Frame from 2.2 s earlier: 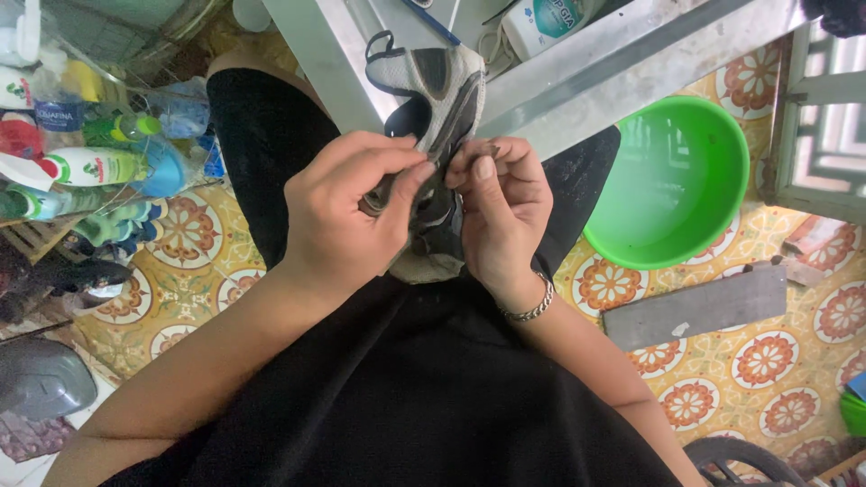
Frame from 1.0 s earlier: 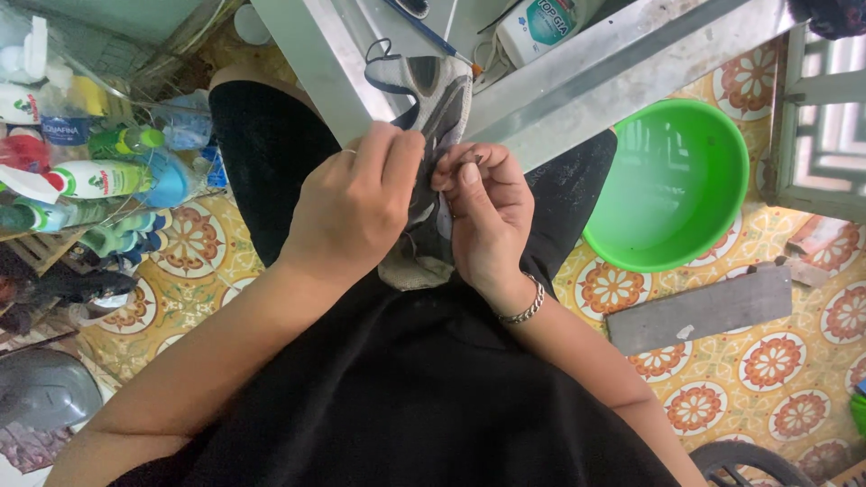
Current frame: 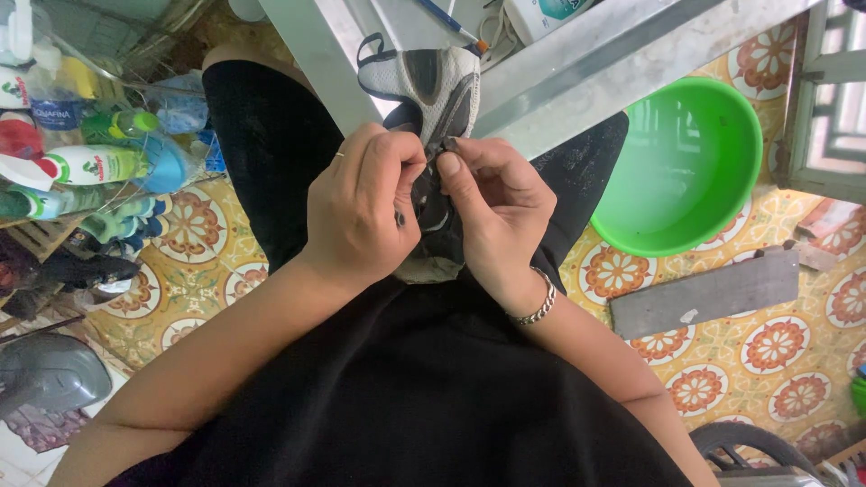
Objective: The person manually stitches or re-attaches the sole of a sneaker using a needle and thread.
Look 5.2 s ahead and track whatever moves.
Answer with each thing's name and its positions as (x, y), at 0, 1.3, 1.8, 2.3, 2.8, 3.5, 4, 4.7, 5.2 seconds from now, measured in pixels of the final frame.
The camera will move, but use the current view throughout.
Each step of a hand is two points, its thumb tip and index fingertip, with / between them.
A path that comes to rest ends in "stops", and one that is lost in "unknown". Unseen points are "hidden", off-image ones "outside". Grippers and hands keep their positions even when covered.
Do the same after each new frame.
grey and white sneaker: (433, 160) (424, 151) (427, 148) (427, 146) (418, 147) (413, 147) (414, 147) (434, 149) (427, 146)
razor blade: (447, 146) (432, 175) (429, 169) (418, 171) (408, 173) (400, 168) (405, 165) (459, 142) (499, 163)
left hand: (416, 155)/(411, 152) (403, 160)/(402, 153) (399, 157)/(394, 150) (394, 159)/(392, 151) (385, 166)/(385, 155) (387, 148)/(380, 148) (386, 147)/(378, 147) (407, 153)/(399, 154) (417, 153)/(435, 110)
right hand: (448, 163)/(454, 148) (437, 188)/(456, 171) (442, 182)/(471, 145) (427, 176)/(455, 125) (415, 177)/(439, 122) (405, 165)/(445, 134) (416, 164)/(452, 149) (464, 154)/(470, 137) (507, 180)/(511, 150)

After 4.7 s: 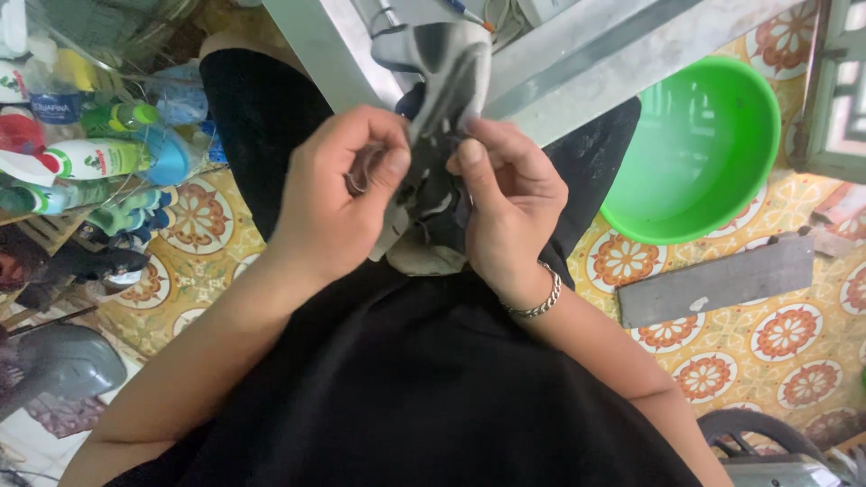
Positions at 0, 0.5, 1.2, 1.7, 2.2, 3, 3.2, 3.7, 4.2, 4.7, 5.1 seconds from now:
grey and white sneaker: (436, 146) (429, 144) (480, 247) (461, 273) (452, 282) (438, 268) (437, 267) (434, 266) (448, 266) (472, 254) (508, 255)
razor blade: (461, 138) (504, 160) (555, 247) (507, 277) (494, 286) (473, 279) (474, 279) (473, 275) (593, 236) (619, 129) (668, 176)
left hand: (408, 150)/(400, 152) (418, 152)/(438, 106) (487, 247)/(516, 203) (471, 284)/(499, 234) (461, 291)/(491, 243) (433, 274)/(466, 234) (432, 272)/(464, 235) (428, 270)/(457, 228) (447, 265)/(481, 208) (486, 229)/(462, 168) (509, 250)/(522, 224)
right hand: (467, 150)/(473, 133) (512, 177)/(516, 146) (550, 246)/(560, 253) (509, 268)/(528, 274) (496, 275)/(519, 280) (484, 261)/(498, 269) (484, 259)/(498, 267) (482, 254)/(493, 264) (603, 222)/(632, 233) (613, 128)/(624, 120) (664, 163)/(655, 171)

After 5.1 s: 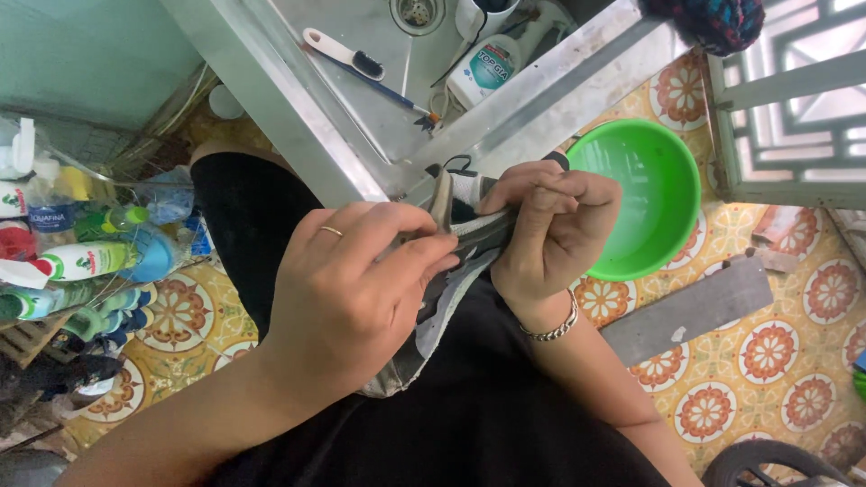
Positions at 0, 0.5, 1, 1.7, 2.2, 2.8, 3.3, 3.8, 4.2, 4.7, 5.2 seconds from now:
grey and white sneaker: (447, 271) (446, 274) (434, 276) (427, 284) (412, 269) (387, 252) (393, 236) (395, 241) (404, 245) (405, 236) (420, 228)
razor blade: (558, 193) (553, 200) (565, 201) (566, 193) (559, 172) (436, 238) (441, 206) (435, 214) (438, 193) (479, 174) (520, 155)
left hand: (444, 265)/(448, 242) (455, 248)/(448, 234) (382, 203)/(380, 146) (423, 230)/(444, 230) (404, 217)/(414, 204) (365, 192)/(369, 190) (369, 201)/(378, 190) (372, 227)/(369, 223) (417, 266)/(393, 247) (414, 310)/(367, 329) (358, 176)/(378, 156)
right hand: (551, 184)/(549, 191) (541, 192)/(546, 197) (548, 195)/(557, 200) (558, 196)/(559, 183) (555, 178)/(561, 165) (432, 232)/(440, 233) (444, 209)/(449, 204) (432, 215)/(438, 208) (438, 187)/(444, 182) (460, 157)/(466, 156) (513, 151)/(518, 151)

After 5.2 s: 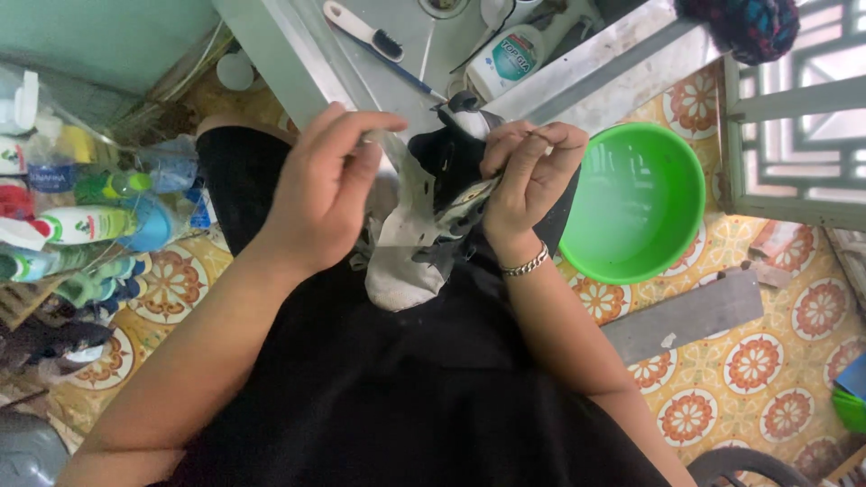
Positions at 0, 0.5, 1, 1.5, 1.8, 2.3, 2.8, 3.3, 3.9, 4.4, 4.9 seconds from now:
grey and white sneaker: (433, 206) (460, 202) (430, 229) (429, 234) (422, 237) (426, 179) (379, 185) (378, 194) (369, 203) (380, 224) (387, 211)
razor blade: (539, 137) (585, 151) (544, 137) (513, 131) (496, 127) (542, 182) (485, 181) (494, 177) (496, 180) stops
left hand: (380, 144)/(400, 126) (448, 262)/(439, 187) (414, 198)/(412, 204) (441, 224)/(430, 203) (425, 195)/(415, 201) (425, 203)/(412, 205) (370, 208)/(366, 217) (392, 242)/(374, 208) (366, 287)/(369, 277) (395, 335)/(405, 317) (392, 267)/(379, 241)
right hand: (532, 132)/(537, 133) (577, 152)/(579, 147) (539, 143)/(537, 139) (513, 136)/(517, 134) (499, 136)/(506, 133) (535, 171)/(537, 168) (479, 180)/(485, 179) (485, 176)/(496, 170) (490, 176)/(496, 173) (495, 182)/(498, 179) (498, 179)/(502, 175)

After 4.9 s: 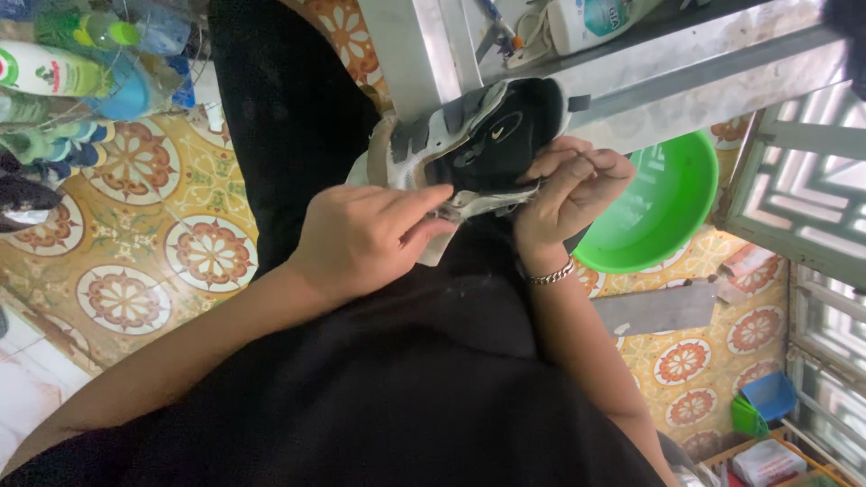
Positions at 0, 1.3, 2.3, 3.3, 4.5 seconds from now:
grey and white sneaker: (453, 156) (476, 156) (556, 160) outside outside
razor blade: (586, 160) (593, 135) hidden outside outside
left hand: (449, 225)/(444, 191) (471, 189)/(480, 183) (558, 175)/outside outside outside
right hand: (586, 155)/(590, 152) (588, 132)/(598, 131) (737, 46)/(670, 80) outside outside

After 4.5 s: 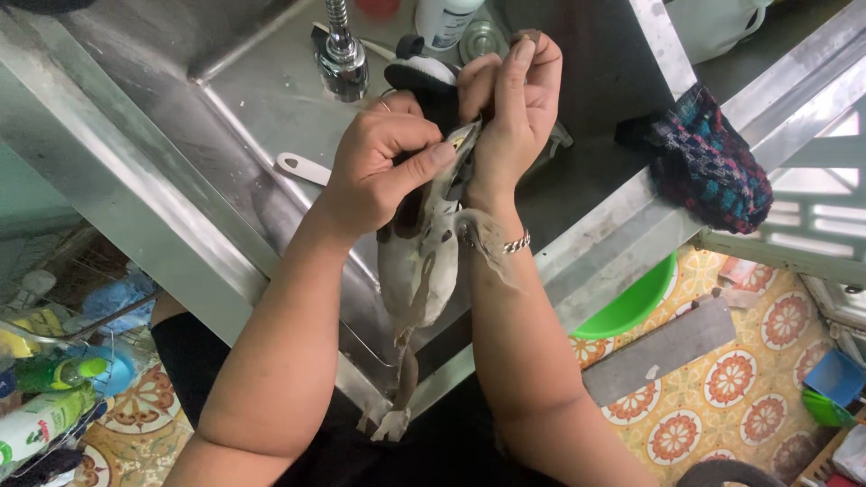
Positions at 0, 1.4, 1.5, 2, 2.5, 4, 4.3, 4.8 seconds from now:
grey and white sneaker: (426, 203) (417, 214) (416, 217) (416, 224) (416, 226) (429, 227) (439, 220) (446, 213)
razor blade: (524, 39) (465, 130) (460, 137) (449, 150) (445, 145) (517, 106) (535, 106) (550, 118)
left hand: (451, 152)/(426, 170) (434, 115)/(408, 171) (438, 122)/(401, 172) (433, 128)/(414, 180) (426, 122)/(449, 155) (432, 136)/(422, 187) (459, 138)/(434, 121) (459, 174)/(460, 162)
right hand: (524, 49)/(508, 51) (468, 127)/(477, 131) (460, 133)/(471, 141) (447, 140)/(461, 138) (441, 127)/(456, 127) (501, 103)/(513, 109) (525, 106)/(542, 103) (543, 118)/(558, 118)

